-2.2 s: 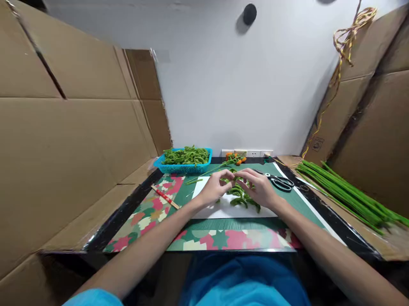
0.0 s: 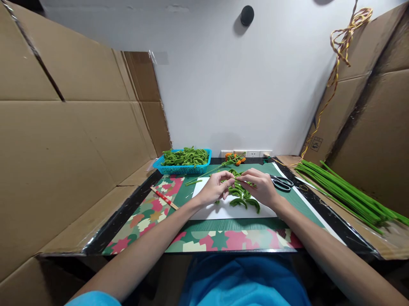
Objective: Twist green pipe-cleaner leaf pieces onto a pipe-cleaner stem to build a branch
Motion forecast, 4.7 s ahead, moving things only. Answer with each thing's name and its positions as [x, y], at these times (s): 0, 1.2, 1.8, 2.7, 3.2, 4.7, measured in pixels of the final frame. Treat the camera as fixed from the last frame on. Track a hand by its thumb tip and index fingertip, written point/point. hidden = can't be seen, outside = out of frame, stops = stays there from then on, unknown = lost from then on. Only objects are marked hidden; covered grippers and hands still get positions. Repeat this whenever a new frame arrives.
right hand: [239, 181]/[236, 182] [241, 180]/[236, 179] [235, 179]/[238, 186] [238, 182]/[237, 186] [237, 179]/[242, 188] [240, 179]/[239, 184]

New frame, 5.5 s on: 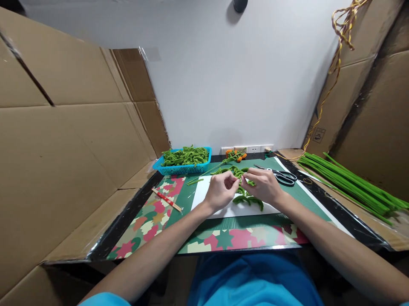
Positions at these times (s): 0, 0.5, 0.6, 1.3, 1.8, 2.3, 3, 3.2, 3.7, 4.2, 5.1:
small bent green pipe-cleaner piece: [241, 178] [238, 178] [236, 177] [207, 166] [231, 198] [233, 205] [229, 211] stops
long green pipe-cleaner stem: hidden hidden hidden hidden hidden [306, 161] [273, 149] [255, 163] [234, 189] [232, 175] [233, 171]
green pipe-cleaner leaf: [218, 197] [218, 197] [218, 197] [218, 197] [218, 197] [218, 197] [218, 197] [216, 190] [216, 186] hidden hidden
left hand: [241, 181]/[237, 187] [235, 181]/[235, 181] [233, 179]/[233, 179] [204, 168]/[205, 167] [227, 197]/[229, 199] [227, 205]/[227, 208] [227, 184]/[225, 184] [216, 197]/[218, 193] [224, 191]/[223, 193] [229, 179]/[232, 177] [221, 177]/[220, 180]
right hand: [243, 177]/[246, 185] [240, 178]/[241, 181] [239, 180]/[238, 180] [251, 171]/[250, 174] [278, 153]/[277, 157] [312, 166]/[310, 162] [280, 152]/[280, 152] [259, 165]/[260, 165] [245, 192]/[247, 193] [242, 183]/[239, 180] [248, 170]/[246, 172]

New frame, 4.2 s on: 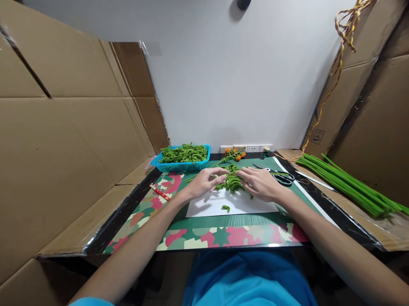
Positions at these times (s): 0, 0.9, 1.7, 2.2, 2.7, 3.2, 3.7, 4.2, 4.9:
long green pipe-cleaner stem: [230, 174] [232, 170] [242, 166] [244, 171] [244, 172] [243, 175] [242, 173] [246, 175] [246, 174]
left hand: [227, 177]/[230, 176] [219, 176]/[218, 179] [238, 185]/[237, 190] [241, 186]/[238, 194] [242, 189]/[240, 194] [243, 196]/[240, 201] [242, 195]/[240, 201] [243, 197]/[240, 203] [242, 193]/[240, 196]
right hand: [240, 182]/[237, 179] [246, 169]/[244, 171] [248, 164]/[238, 154] [250, 159]/[243, 160] [248, 162]/[244, 165] [247, 164]/[242, 167] [247, 163]/[244, 163] [251, 162]/[249, 160] [254, 160]/[256, 158]

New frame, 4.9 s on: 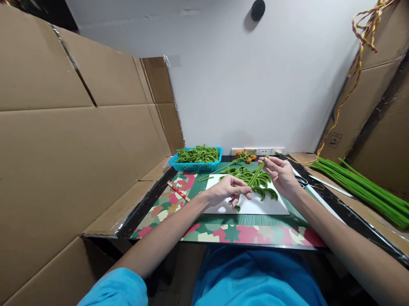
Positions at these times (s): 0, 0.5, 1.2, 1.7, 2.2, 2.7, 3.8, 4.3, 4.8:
long green pipe-cleaner stem: [256, 173] [257, 173] [259, 170] [252, 165] [258, 164] [252, 177] [252, 182] stops
left hand: [252, 191]/[251, 195] [252, 189]/[250, 195] [251, 186]/[250, 191] [253, 185]/[250, 189] [245, 170]/[247, 169] [244, 172]/[246, 172] [245, 174]/[243, 171] [244, 172]/[244, 171] [243, 171]/[243, 170]
right hand: [265, 161]/[267, 158] [264, 158]/[265, 149] [268, 154]/[265, 153] [249, 170]/[245, 168] [257, 164]/[258, 175] [249, 180]/[258, 192] stops

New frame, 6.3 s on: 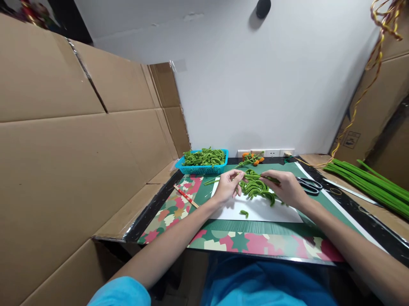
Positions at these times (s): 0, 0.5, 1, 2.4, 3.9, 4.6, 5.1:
left hand: [246, 172]/[245, 176] [250, 176]/[247, 179] [251, 178]/[246, 178] [247, 177]/[243, 180] [254, 178]/[250, 180] stops
right hand: [261, 179]/[260, 180] [256, 183]/[254, 183] [259, 182]/[256, 183] [262, 181]/[256, 180] [258, 181]/[260, 189] stops

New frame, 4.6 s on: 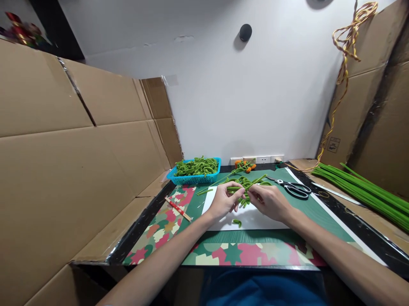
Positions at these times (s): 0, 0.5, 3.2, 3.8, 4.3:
left hand: [246, 188]/[244, 191] [245, 187]/[242, 190] [239, 179]/[237, 184] [239, 181]/[237, 183] [243, 186]/[241, 188]

